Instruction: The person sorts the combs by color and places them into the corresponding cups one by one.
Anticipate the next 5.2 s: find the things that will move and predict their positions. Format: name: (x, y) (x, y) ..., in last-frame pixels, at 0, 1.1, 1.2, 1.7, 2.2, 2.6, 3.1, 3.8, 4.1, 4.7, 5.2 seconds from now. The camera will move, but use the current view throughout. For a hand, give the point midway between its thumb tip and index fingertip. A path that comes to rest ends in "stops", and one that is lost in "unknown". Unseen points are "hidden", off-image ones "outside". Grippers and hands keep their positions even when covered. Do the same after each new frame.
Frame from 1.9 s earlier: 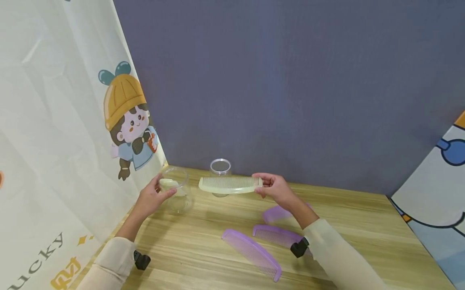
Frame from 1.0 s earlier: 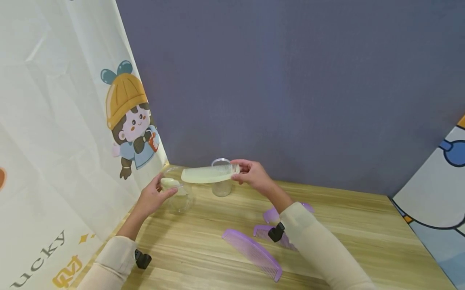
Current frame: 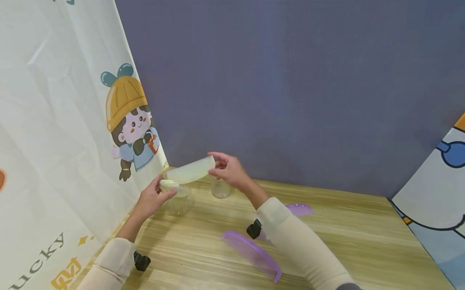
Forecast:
pale yellow comb: (191, 171) (176, 185) (176, 185) (176, 185) hidden hidden hidden hidden hidden hidden hidden
left hand: (168, 183) (168, 182) (167, 182) (165, 177) (168, 165) (186, 158) (208, 164) (215, 171) (217, 171) stops
right hand: (209, 164) (211, 174) (215, 175) (239, 179) (263, 186) (280, 189) (298, 205) (304, 209) (304, 211) (304, 214) (307, 214)

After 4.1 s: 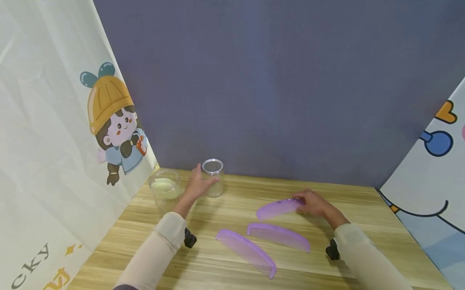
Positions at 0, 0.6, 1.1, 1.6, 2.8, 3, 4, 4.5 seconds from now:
purple comb: (281, 207) (281, 208) (282, 208) (284, 206) (273, 189) (268, 184) (246, 164) (240, 160)
right hand: (297, 206) (297, 208) (300, 208) (304, 207) (294, 189) (288, 185) (268, 166) (258, 159)

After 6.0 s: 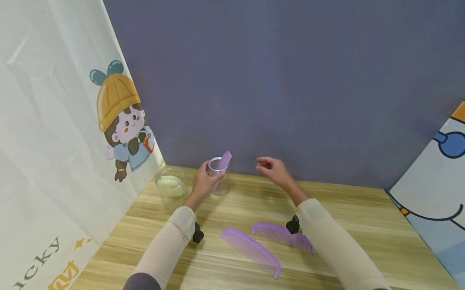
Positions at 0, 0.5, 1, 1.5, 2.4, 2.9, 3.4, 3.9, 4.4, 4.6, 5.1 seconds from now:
purple comb: (282, 234) (282, 234) (282, 234) (282, 234) (282, 234) (284, 234) (283, 235) (282, 231) (281, 226) (281, 224) (281, 217)
right hand: (258, 165) (266, 185) (278, 203) (290, 216) (299, 235) (300, 244) (301, 246) (300, 242) (298, 233) (300, 231) (301, 219)

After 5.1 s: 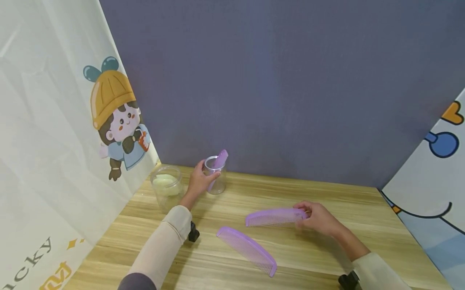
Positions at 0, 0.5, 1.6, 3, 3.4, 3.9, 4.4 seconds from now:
purple comb: (277, 216) (274, 209) (268, 189) (242, 154) (237, 153) (231, 152) (219, 164)
right hand: (297, 217) (294, 206) (289, 187) (260, 151) (253, 148) (245, 144) (241, 144)

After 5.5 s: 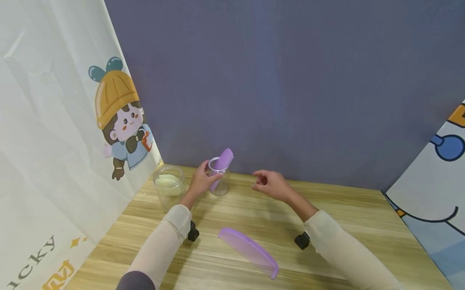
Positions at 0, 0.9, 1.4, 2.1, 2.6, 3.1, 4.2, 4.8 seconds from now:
right hand: (254, 182) (267, 217) (271, 232) (273, 258) (274, 266) (276, 261) (268, 254) (272, 245)

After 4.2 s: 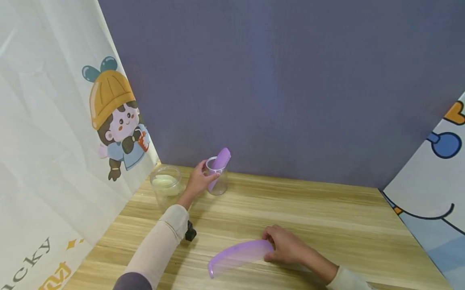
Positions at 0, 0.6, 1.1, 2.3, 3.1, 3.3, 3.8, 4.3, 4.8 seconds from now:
purple comb: (240, 252) (245, 244) (247, 238) (251, 212) (250, 180) (249, 171) (242, 159) (236, 155) (231, 154)
right hand: (266, 253) (270, 245) (270, 232) (274, 207) (273, 177) (271, 170) (262, 158) (252, 153) (243, 147)

